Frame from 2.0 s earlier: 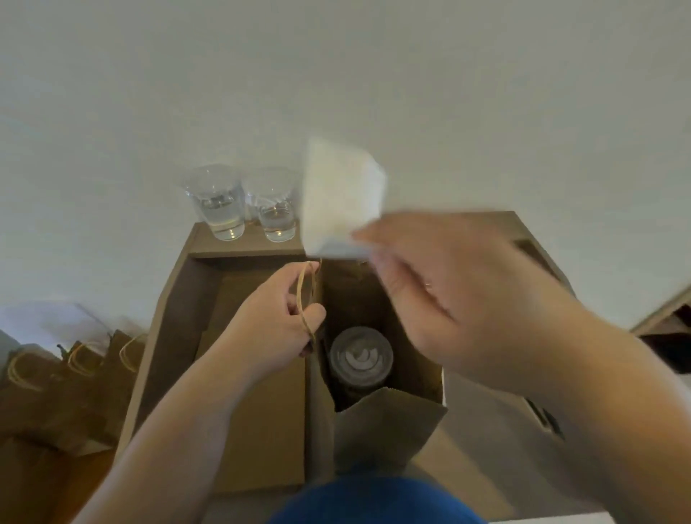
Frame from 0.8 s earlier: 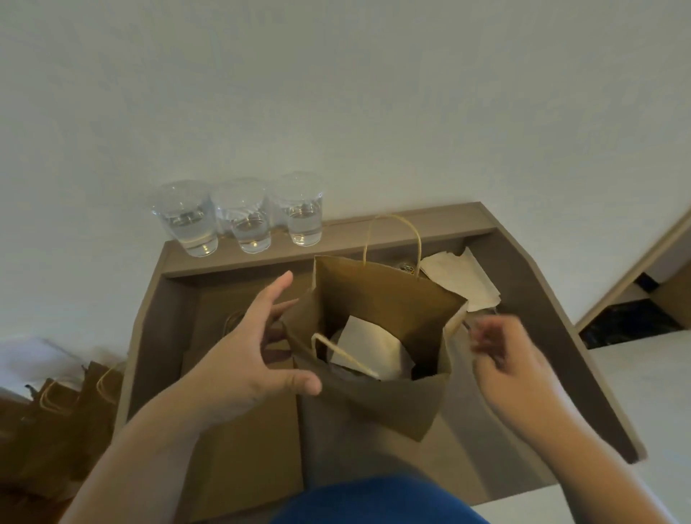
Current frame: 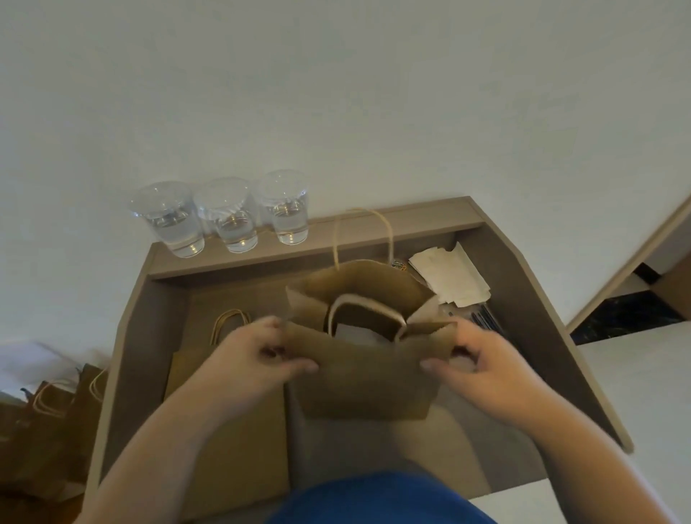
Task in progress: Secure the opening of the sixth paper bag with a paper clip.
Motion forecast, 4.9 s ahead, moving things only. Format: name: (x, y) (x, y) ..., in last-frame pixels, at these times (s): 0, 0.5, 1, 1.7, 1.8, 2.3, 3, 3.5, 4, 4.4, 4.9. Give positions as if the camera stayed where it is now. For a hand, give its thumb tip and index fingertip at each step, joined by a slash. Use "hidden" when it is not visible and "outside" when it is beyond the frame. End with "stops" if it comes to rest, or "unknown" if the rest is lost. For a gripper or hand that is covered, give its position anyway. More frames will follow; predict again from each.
brown paper bag: (367, 348) (366, 353) (371, 353) (379, 343) (381, 343) (380, 345) (368, 367) (368, 367) (368, 367) (376, 363) (376, 357)
blue paper clip: hidden hidden hidden hidden hidden hidden (391, 232) (364, 243) (417, 240) hidden hidden
left hand: (316, 366)/(314, 352) (337, 334)/(320, 274) (321, 301)/(329, 301) (337, 304)/(338, 313) (340, 301)/(336, 311) (336, 307)/(333, 308) (332, 249)/(335, 226) (358, 241)/(365, 249) (347, 342)/(322, 228) (368, 338)/(347, 290) (370, 311)/(365, 315)
right hand: (422, 361)/(415, 349) (406, 331)/(395, 311) (434, 267)/(397, 297) (395, 266)/(397, 270) (392, 266)/(395, 271) (395, 265)/(390, 266) (405, 220)/(397, 225) (381, 248)/(374, 249) (418, 244)/(419, 236) (379, 282)/(383, 285) (368, 300)/(372, 304)

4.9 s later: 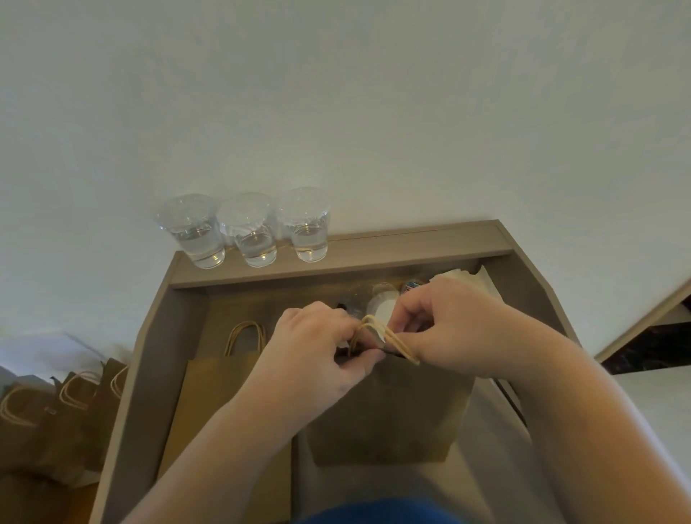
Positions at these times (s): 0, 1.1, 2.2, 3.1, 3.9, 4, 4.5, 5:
brown paper bag: (387, 400) (368, 398) (377, 399) (337, 496) outside outside outside outside
left hand: (383, 351)/(377, 354) (379, 338)/(371, 346) (330, 358)/(335, 347) (193, 511)/(211, 480) unknown
right hand: (381, 340)/(385, 345) (376, 336)/(382, 344) (427, 374)/(421, 344) (373, 382)/(348, 420) unknown

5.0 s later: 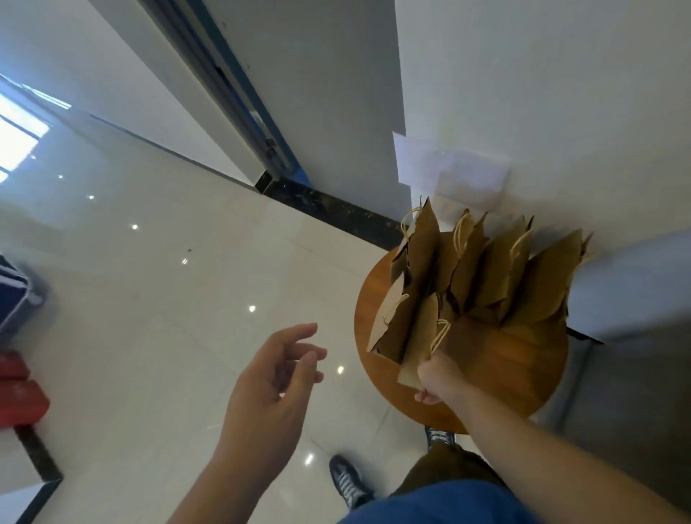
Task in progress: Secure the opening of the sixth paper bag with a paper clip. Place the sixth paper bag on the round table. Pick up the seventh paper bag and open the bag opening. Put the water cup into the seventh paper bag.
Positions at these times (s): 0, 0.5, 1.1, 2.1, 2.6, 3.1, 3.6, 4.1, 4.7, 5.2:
left hand: (306, 357)/(318, 333) (382, 332)/(389, 281) outside outside outside unknown
right hand: (424, 364)/(425, 366) (463, 341)/(496, 322) outside outside outside unknown

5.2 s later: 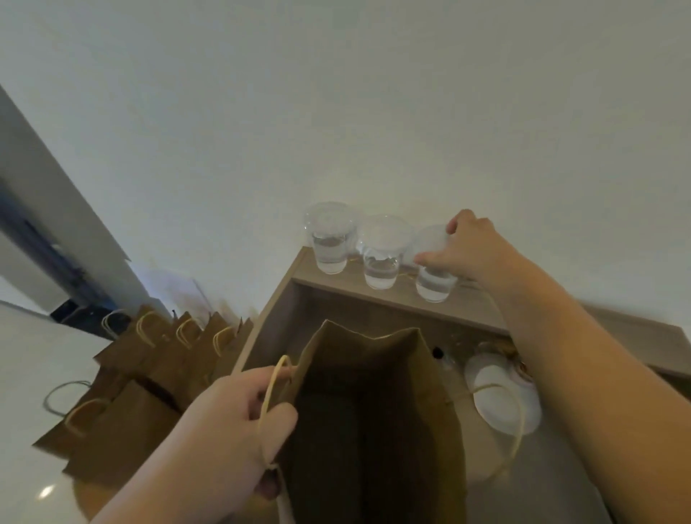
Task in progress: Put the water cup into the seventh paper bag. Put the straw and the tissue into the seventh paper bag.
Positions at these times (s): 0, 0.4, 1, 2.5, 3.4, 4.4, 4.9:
brown paper bag: (373, 432) (411, 430) (583, 508) (544, 508) (534, 495) stops
clear lidded water cup: (437, 265) (494, 243) (489, 482) (484, 485) stops
left hand: (293, 400)/(306, 394) (347, 383)/(359, 367) (481, 443)/(501, 447) (487, 430)/(497, 414) (472, 428)/(488, 411) (477, 431)/(489, 415) (480, 436)/(487, 412)
right hand: (408, 259)/(448, 229) (460, 233)/(485, 168) (498, 506)/(495, 423) outside (583, 421)/(597, 398) (597, 411)/(592, 429) (608, 430)/(608, 417)

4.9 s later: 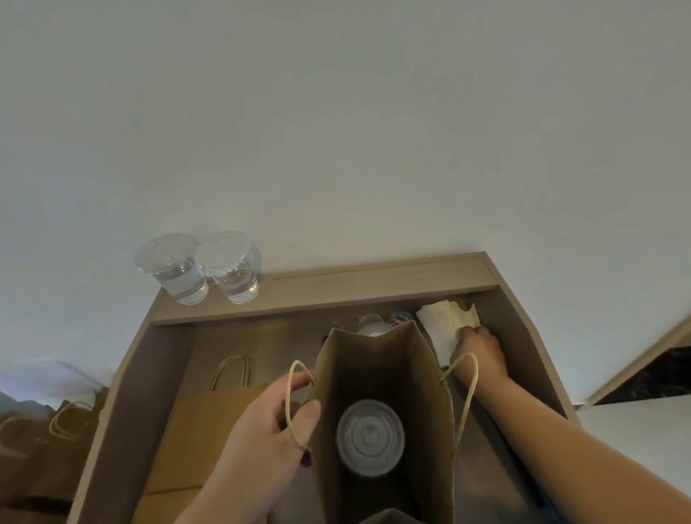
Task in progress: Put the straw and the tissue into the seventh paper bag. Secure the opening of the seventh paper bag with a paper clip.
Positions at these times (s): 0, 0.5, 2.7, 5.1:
brown paper bag: (383, 429) (383, 425) (361, 477) (366, 462)
white paper tissue: (448, 326) (452, 324) (342, 429) (347, 458)
left hand: (316, 399)/(318, 376) (316, 396)/(315, 375) (308, 408)/(318, 391) (319, 510)/(311, 451)
right hand: (462, 350)/(463, 339) (448, 346)/(456, 345) (317, 372)/(312, 378) (480, 465)/(432, 416)

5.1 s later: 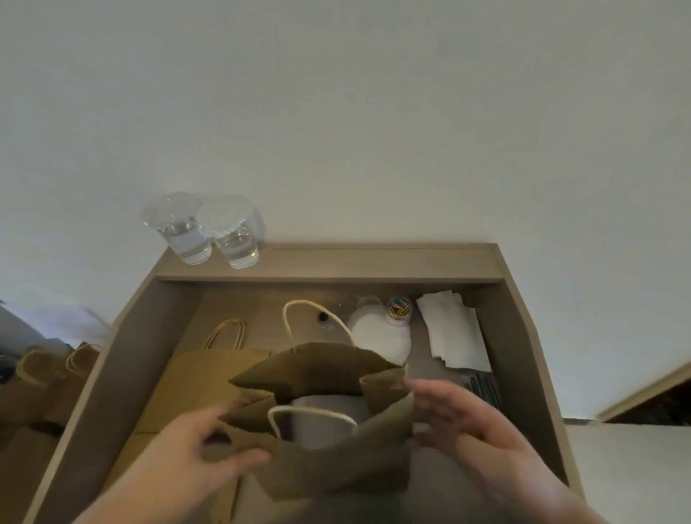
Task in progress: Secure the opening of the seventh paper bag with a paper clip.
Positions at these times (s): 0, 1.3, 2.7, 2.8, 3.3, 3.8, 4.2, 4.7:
brown paper bag: (329, 432) (319, 426) (305, 444) (305, 444) (305, 444) (305, 444) (300, 459) (288, 479)
red paper clip: hidden hidden (347, 332) (323, 320) (285, 313) (315, 319) hidden hidden
left hand: (268, 466)/(275, 412) (250, 409)/(260, 390) (191, 365)/(215, 336) (209, 340)/(227, 315) (277, 312)/(280, 310) (246, 332)/(285, 309) (284, 423)/(293, 386) (271, 415)/(277, 403)
right hand: (443, 453)/(401, 398) (399, 302)/(393, 305) (345, 330)/(346, 327) (327, 317)/(330, 317) (278, 322)/(285, 311) (323, 327)/(312, 321) (294, 379)/(283, 384) (282, 401)/(285, 406)

